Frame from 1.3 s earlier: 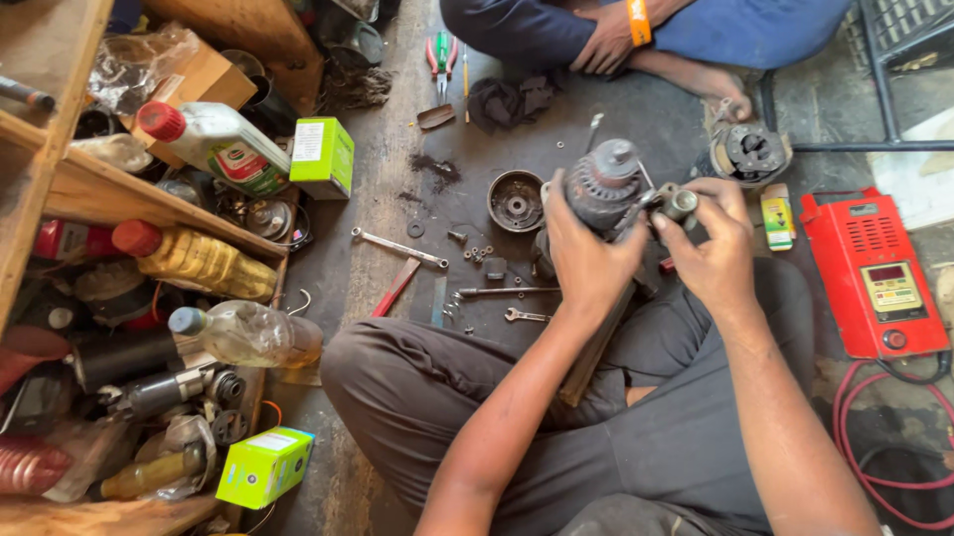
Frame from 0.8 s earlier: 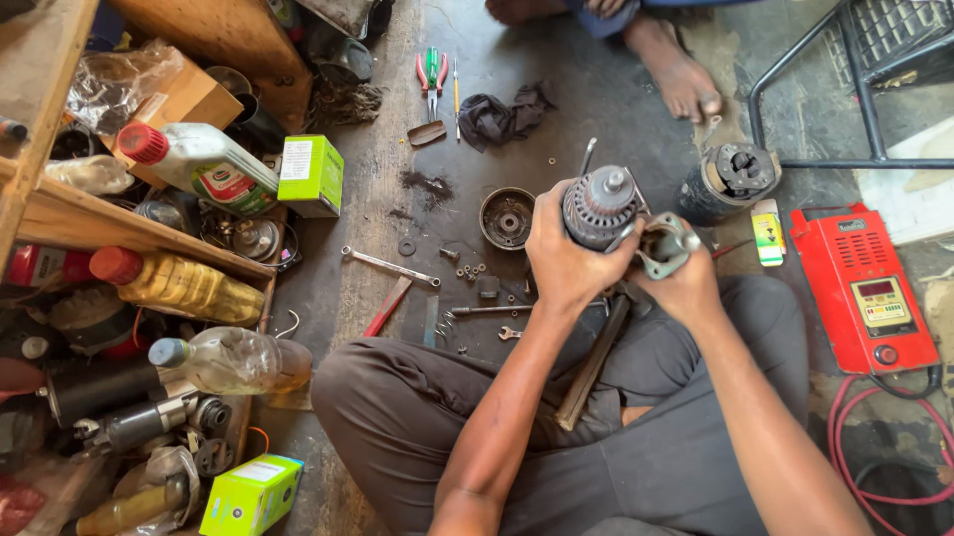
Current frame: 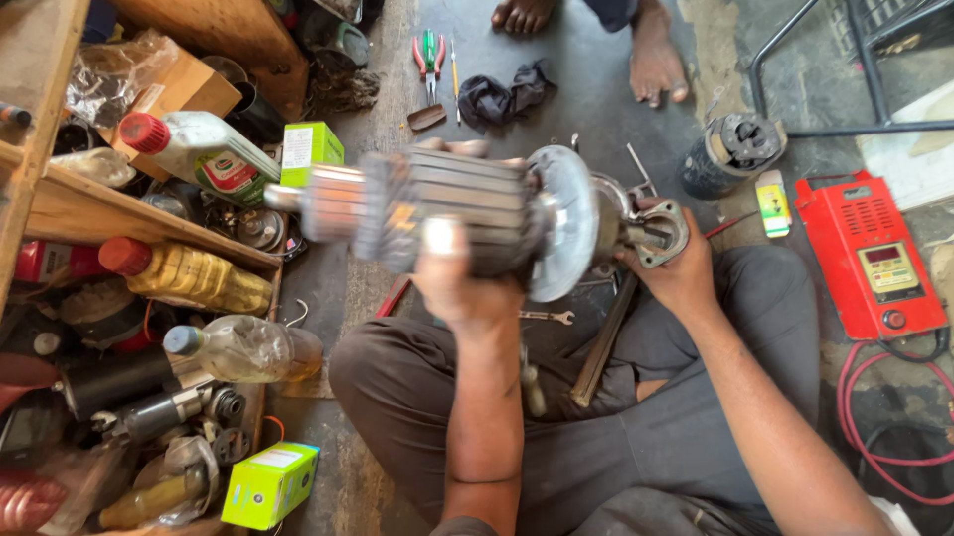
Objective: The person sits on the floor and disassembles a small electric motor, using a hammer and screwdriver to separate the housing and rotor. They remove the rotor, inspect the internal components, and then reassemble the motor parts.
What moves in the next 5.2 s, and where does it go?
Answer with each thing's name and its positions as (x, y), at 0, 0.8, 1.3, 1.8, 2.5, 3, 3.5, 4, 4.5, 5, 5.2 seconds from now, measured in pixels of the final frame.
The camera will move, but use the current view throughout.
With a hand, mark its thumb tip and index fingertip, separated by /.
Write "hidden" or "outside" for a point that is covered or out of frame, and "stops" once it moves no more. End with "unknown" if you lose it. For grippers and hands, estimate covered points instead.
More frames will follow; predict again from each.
motor rotor with copper commutator and pinion gear: (455, 213) (448, 213) (437, 271) (449, 268) (453, 258) (444, 260) stops
cast aluminium motor housing with long bolts: (626, 226) (600, 225) stops
forked metal shift lever: hidden hidden hidden (529, 294) (645, 306) (627, 309) (622, 312) (618, 309) (626, 310) (650, 308) (596, 276)
small cylindrical metal plunger: hidden hidden hidden hidden (573, 330) (555, 296) (565, 299) (560, 291) (541, 290) (467, 257) (495, 247)
left hand: (452, 223)/(427, 144) (392, 181)/(417, 166) (388, 237)/(411, 213) (419, 231)/(423, 232) (470, 232)/(428, 246) (554, 274)/(565, 276) (570, 274)/(572, 288) (568, 268)/(570, 280) (540, 260)/(549, 271) (485, 249)/(462, 248) (510, 253)/(480, 235)
right hand: (616, 255)/(642, 209) (581, 340)/(580, 321) (548, 320)/(530, 300) (548, 323)/(539, 303) (647, 319)/(628, 316) (629, 315)/(605, 313) (613, 316)/(596, 329) (607, 307)/(620, 287) (620, 307)/(639, 295) (637, 324)/(649, 287) (582, 308)/(607, 271)

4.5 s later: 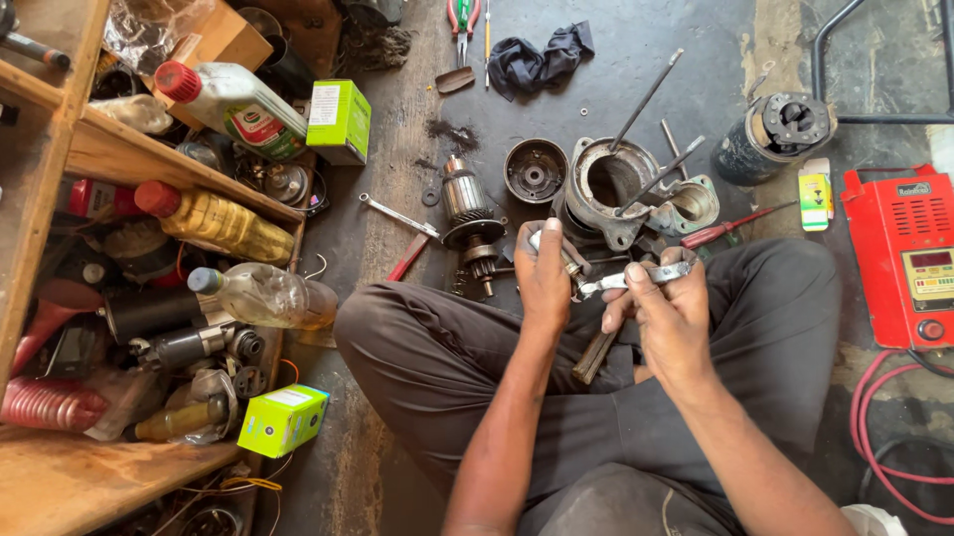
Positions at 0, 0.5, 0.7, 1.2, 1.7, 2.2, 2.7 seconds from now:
cast aluminium motor housing with long bolts: (630, 191) (630, 191) (630, 191) (630, 191) (631, 196) (629, 205) (646, 206)
forked metal shift lever: (641, 277) (669, 280) (618, 244) hidden hidden hidden hidden
small cylindrical metal plunger: (558, 252) (488, 213) (518, 208) (524, 252) (530, 255) (530, 255) hidden
left hand: (559, 220)/(568, 233) (506, 206)/(483, 204) (532, 214)/(504, 194) (530, 210)/(505, 196) (521, 165)/(560, 175) (500, 163)/(548, 171) (503, 164)/(562, 168)
right hand: (635, 273)/(657, 263) (653, 296)/(671, 260) (599, 276)/(630, 240) (598, 287)/(603, 247) (663, 249)/(722, 154) (645, 250)/(689, 190) (662, 250)/(726, 204)

